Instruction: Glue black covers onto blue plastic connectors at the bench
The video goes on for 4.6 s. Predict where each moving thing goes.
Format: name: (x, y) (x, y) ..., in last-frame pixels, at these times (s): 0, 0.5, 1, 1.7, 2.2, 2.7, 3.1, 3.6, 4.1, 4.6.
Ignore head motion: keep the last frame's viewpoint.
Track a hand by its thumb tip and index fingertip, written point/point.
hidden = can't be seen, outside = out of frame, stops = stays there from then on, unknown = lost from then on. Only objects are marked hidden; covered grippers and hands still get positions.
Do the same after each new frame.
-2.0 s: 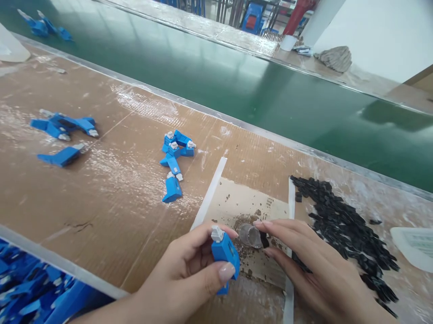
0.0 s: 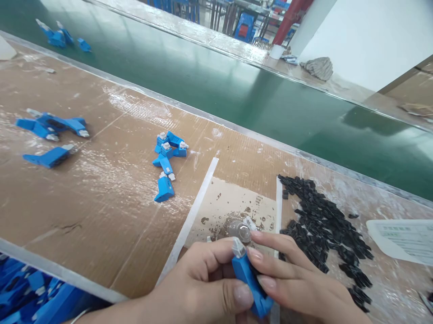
blue plastic connector: (250, 281) (177, 206) (94, 130) stops
blue plastic connector: hidden (211, 265) (211, 265) (191, 238) (205, 239) (208, 242) (207, 243) (208, 245) (207, 245) (213, 246)
black plastic cover: (216, 229) (189, 207) hidden hidden hidden hidden hidden hidden hidden hidden
black plastic cover: hidden hidden hidden hidden hidden hidden hidden (255, 230) (250, 234) (258, 242)
left hand: (262, 293)/(274, 287) (177, 215)/(180, 196) (128, 178)/(125, 150) (188, 253)/(193, 259) (200, 236)/(194, 238) (203, 236)/(198, 240) (203, 236)/(198, 239) (206, 239)/(199, 242) (205, 241)/(199, 244) (220, 252)/(215, 223)
right hand: outside/(260, 289) (338, 202)/(334, 194) (300, 209)/(290, 206) (293, 209)/(282, 203) (289, 201)/(284, 192) (290, 204)/(284, 195) (288, 203)/(285, 197) (263, 238)/(249, 225) (260, 239)/(244, 221) (266, 249)/(255, 228)

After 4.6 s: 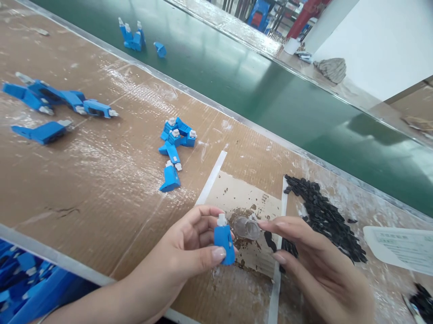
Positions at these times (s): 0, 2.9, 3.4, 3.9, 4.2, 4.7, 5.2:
blue plastic connector: (224, 242) hidden hidden hidden (39, 74) stops
blue plastic connector: (170, 178) (170, 178) (170, 178) (170, 178) (170, 178) (165, 210) (179, 244)
bunch of blue connectors: (133, 39) (196, 72) (194, 92) (166, 138) (165, 145) stops
black plastic cover: hidden hidden hidden (300, 208) (304, 221) (268, 235) (258, 232)
left hand: (234, 250)/(224, 218) (200, 69)/(199, 55) (201, 88)/(198, 84) (180, 137)/(184, 134) (170, 145)/(181, 134) (166, 223)/(175, 201) (195, 242)/(198, 243)

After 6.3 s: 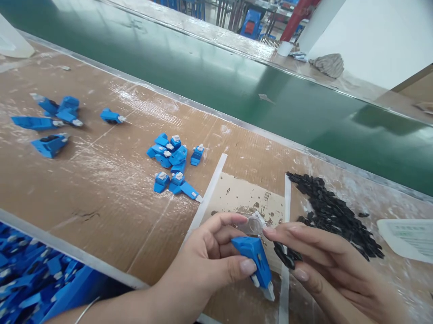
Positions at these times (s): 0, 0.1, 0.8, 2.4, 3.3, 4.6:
blue plastic connector: (256, 261) (258, 264) (254, 268) (68, 148) stops
blue plastic connector: (190, 192) (190, 192) (190, 192) (190, 192) (215, 235) (225, 252)
left hand: (264, 265)/(249, 225) (265, 268)/(250, 229) (264, 264)/(249, 244) (178, 198)/(195, 188) (190, 229)/(214, 240) (212, 238)/(251, 228)
right hand: (287, 261)/(285, 231) (285, 261)/(282, 237) (277, 283)/(258, 266) (311, 220)/(293, 212) (296, 218)/(290, 217) (273, 242)/(260, 221)

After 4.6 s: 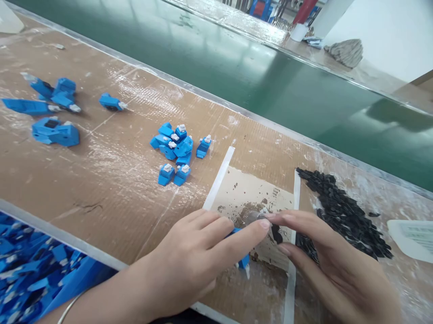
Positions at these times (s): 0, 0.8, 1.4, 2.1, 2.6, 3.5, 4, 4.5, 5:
blue plastic connector: (242, 255) (254, 269) (236, 266) (92, 104) stops
blue plastic connector: (166, 175) (166, 175) (166, 175) (166, 175) (159, 173) (237, 236) (242, 240) (256, 253) (268, 262)
black plastic cover: (276, 234) (261, 263) hidden hidden hidden hidden hidden hidden hidden
black plastic cover: hidden hidden hidden hidden hidden (294, 227) (268, 224) (279, 239) (278, 260)
left hand: (221, 235)/(266, 227) (233, 243)/(271, 221) (225, 242)/(258, 214) (129, 156)/(125, 134) (165, 175)/(169, 167) (247, 248)/(249, 221) (251, 250)/(249, 224) (265, 260)/(255, 236) (278, 271)/(262, 243)
right hand: (285, 240)/(273, 219) (272, 272)/(264, 277) outside/(238, 271) (306, 226)/(295, 224) (312, 221)/(303, 224) (297, 231)/(287, 221) (276, 229)/(264, 220) (285, 246)/(281, 227) (283, 262)/(285, 254)

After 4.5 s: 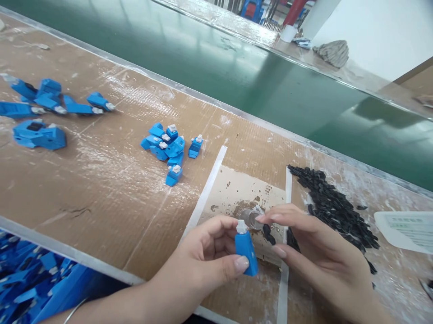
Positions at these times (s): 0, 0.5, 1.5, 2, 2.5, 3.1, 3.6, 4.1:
blue plastic connector: (246, 250) (256, 258) (113, 165) (67, 136) stops
blue plastic connector: (173, 176) (173, 176) (173, 176) (174, 173) (174, 180) (193, 197) (255, 252) (262, 257)
black plastic cover: (269, 235) (267, 256) hidden hidden hidden hidden hidden hidden
black plastic cover: hidden hidden hidden hidden hidden (256, 219) (281, 247) (273, 253)
left hand: (254, 257)/(247, 234) (266, 267)/(253, 240) unknown
right hand: (275, 243)/(270, 223) (273, 258)/(272, 249) (322, 211)/(315, 202) (312, 207)/(307, 201) unknown

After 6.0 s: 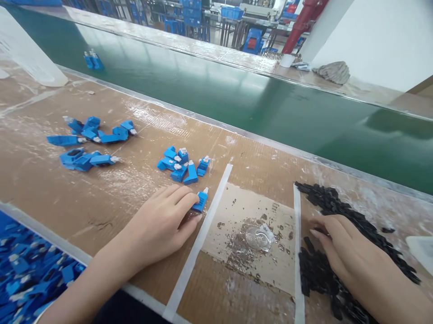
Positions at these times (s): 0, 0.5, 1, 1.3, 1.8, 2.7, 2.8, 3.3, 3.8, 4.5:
blue plastic connector: (200, 202) (206, 207) (230, 235) (234, 241) (234, 245) (249, 256) (258, 265) (266, 272) (251, 244) (143, 131)
black plastic cover: hidden hidden hidden hidden (295, 237) (286, 255) (289, 268) (277, 269) (258, 242) hidden
left hand: (197, 212)/(198, 209) (202, 214)/(202, 213) (227, 238)/(221, 241) (231, 244)/(225, 246) (235, 249)/(229, 245) (259, 263)/(255, 249) (272, 273)/(267, 258) (278, 281)/(274, 264) (256, 247)/(255, 234) (181, 179)/(185, 166)
right hand: (314, 231)/(310, 226) (323, 240)/(302, 224) (304, 241)/(291, 224) (308, 244)/(291, 227) (298, 241)/(286, 229) (296, 264)/(285, 235) (306, 272)/(297, 242) (290, 283)/(279, 277) (287, 294)/(277, 238) (334, 232)/(322, 226)

